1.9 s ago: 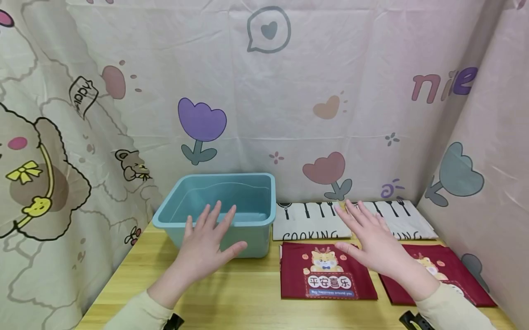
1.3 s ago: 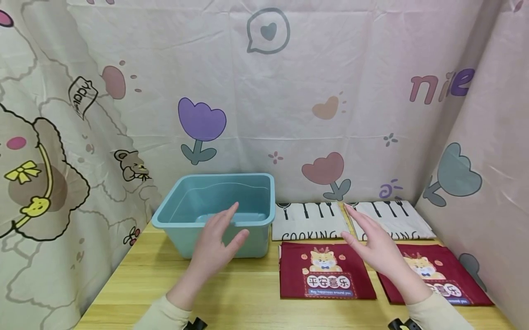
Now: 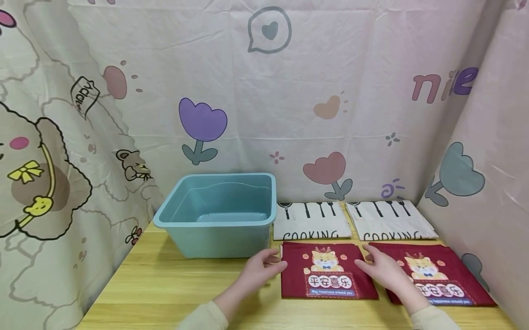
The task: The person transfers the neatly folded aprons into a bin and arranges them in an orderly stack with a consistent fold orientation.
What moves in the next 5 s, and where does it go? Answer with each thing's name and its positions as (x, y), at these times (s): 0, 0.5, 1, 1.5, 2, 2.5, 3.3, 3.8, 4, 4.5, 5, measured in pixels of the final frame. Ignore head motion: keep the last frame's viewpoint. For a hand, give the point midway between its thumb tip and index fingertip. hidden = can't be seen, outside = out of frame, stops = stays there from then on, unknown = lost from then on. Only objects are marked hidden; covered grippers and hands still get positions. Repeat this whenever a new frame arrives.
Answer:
red apron with cartoon dog print: (326, 270) (326, 270) (326, 270) (326, 270) (327, 270) (332, 268) (344, 254) (348, 242) (346, 236) (325, 221) (292, 212)
left hand: (278, 260) (280, 262) (279, 261) (277, 263) (280, 264) (283, 261) (291, 245) (293, 232) (290, 226) (268, 210) (237, 202)
right hand: (357, 255) (358, 259) (360, 264) (361, 264) (361, 259) (367, 256) (379, 240) unknown

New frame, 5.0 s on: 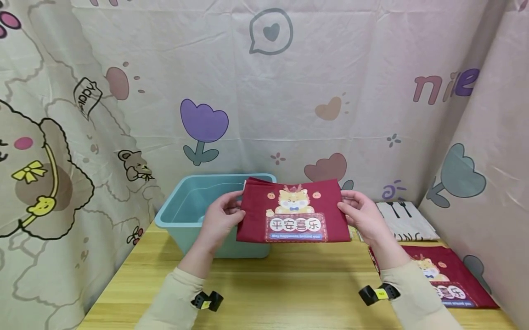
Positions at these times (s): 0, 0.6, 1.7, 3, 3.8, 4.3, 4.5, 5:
red apron with cartoon dog print: (293, 213) (259, 201) (228, 192) (241, 220) stops
left hand: (238, 202) (205, 193) (179, 185) (180, 191) (191, 200) (202, 211) (208, 216) (226, 224)
right hand: (336, 199) (299, 190) (264, 181) (266, 183) (287, 205) (315, 219) (327, 224) (355, 236)

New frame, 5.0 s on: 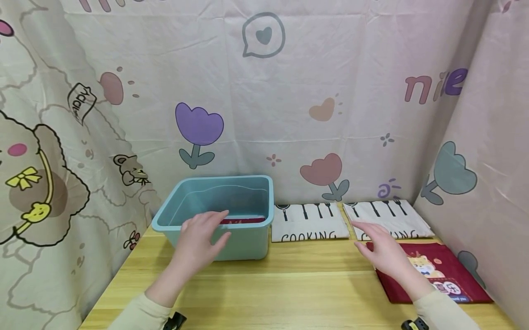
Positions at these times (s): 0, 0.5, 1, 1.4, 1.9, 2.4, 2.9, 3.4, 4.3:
red apron with cartoon dog print: (428, 271) (428, 271) (428, 271) (426, 271) (415, 272) (393, 272) (369, 270) (349, 271) (345, 272)
left hand: (222, 226) (238, 233) (261, 239) (276, 248) (291, 257) (296, 259) (293, 261) stops
right hand: (351, 235) (372, 250) (383, 266) (385, 272) (374, 273) (354, 274) (331, 272) (313, 273) (345, 255)

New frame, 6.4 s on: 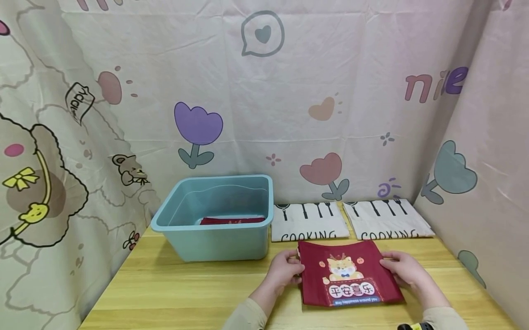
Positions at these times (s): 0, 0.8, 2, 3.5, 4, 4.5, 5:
red apron with cartoon dog print: (346, 273) (345, 269) (346, 233) (279, 205) (255, 198) (236, 193) (226, 192)
left hand: (297, 262) (297, 254) (289, 215) (221, 192) (198, 185) (181, 182) (173, 180)
right hand: (380, 260) (378, 250) (389, 222) (323, 194) (298, 186) (277, 180) (266, 179)

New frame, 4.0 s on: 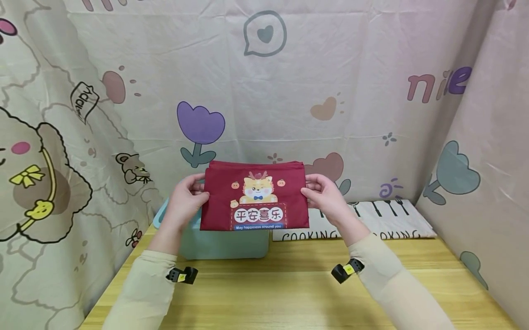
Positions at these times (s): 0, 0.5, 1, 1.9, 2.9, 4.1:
red apron with cartoon dog print: (256, 197) (238, 193) (227, 191) (220, 192) (240, 217) (240, 217)
left hand: (200, 184) (183, 180) (175, 179) (172, 180) (171, 188) (190, 197)
right hand: (299, 185) (278, 180) (267, 178) (256, 180) (266, 180) (290, 207)

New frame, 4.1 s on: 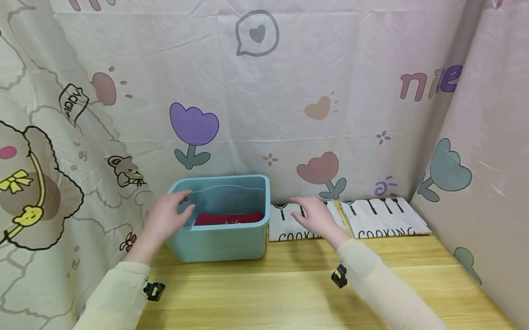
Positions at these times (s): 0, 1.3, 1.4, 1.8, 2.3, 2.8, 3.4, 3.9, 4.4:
white apron with COOKING utensil print: (300, 226) (306, 221) (306, 222) (306, 222) (308, 227) (310, 235) (314, 246) (318, 256) (319, 262)
left hand: (184, 200) (204, 216) (206, 217) (218, 219) (237, 220) (258, 224) (271, 239) (271, 248) (267, 252)
right hand: (286, 207) (305, 232) (306, 233) (306, 235) (310, 243) (313, 252) (318, 266) (322, 278) (324, 286)

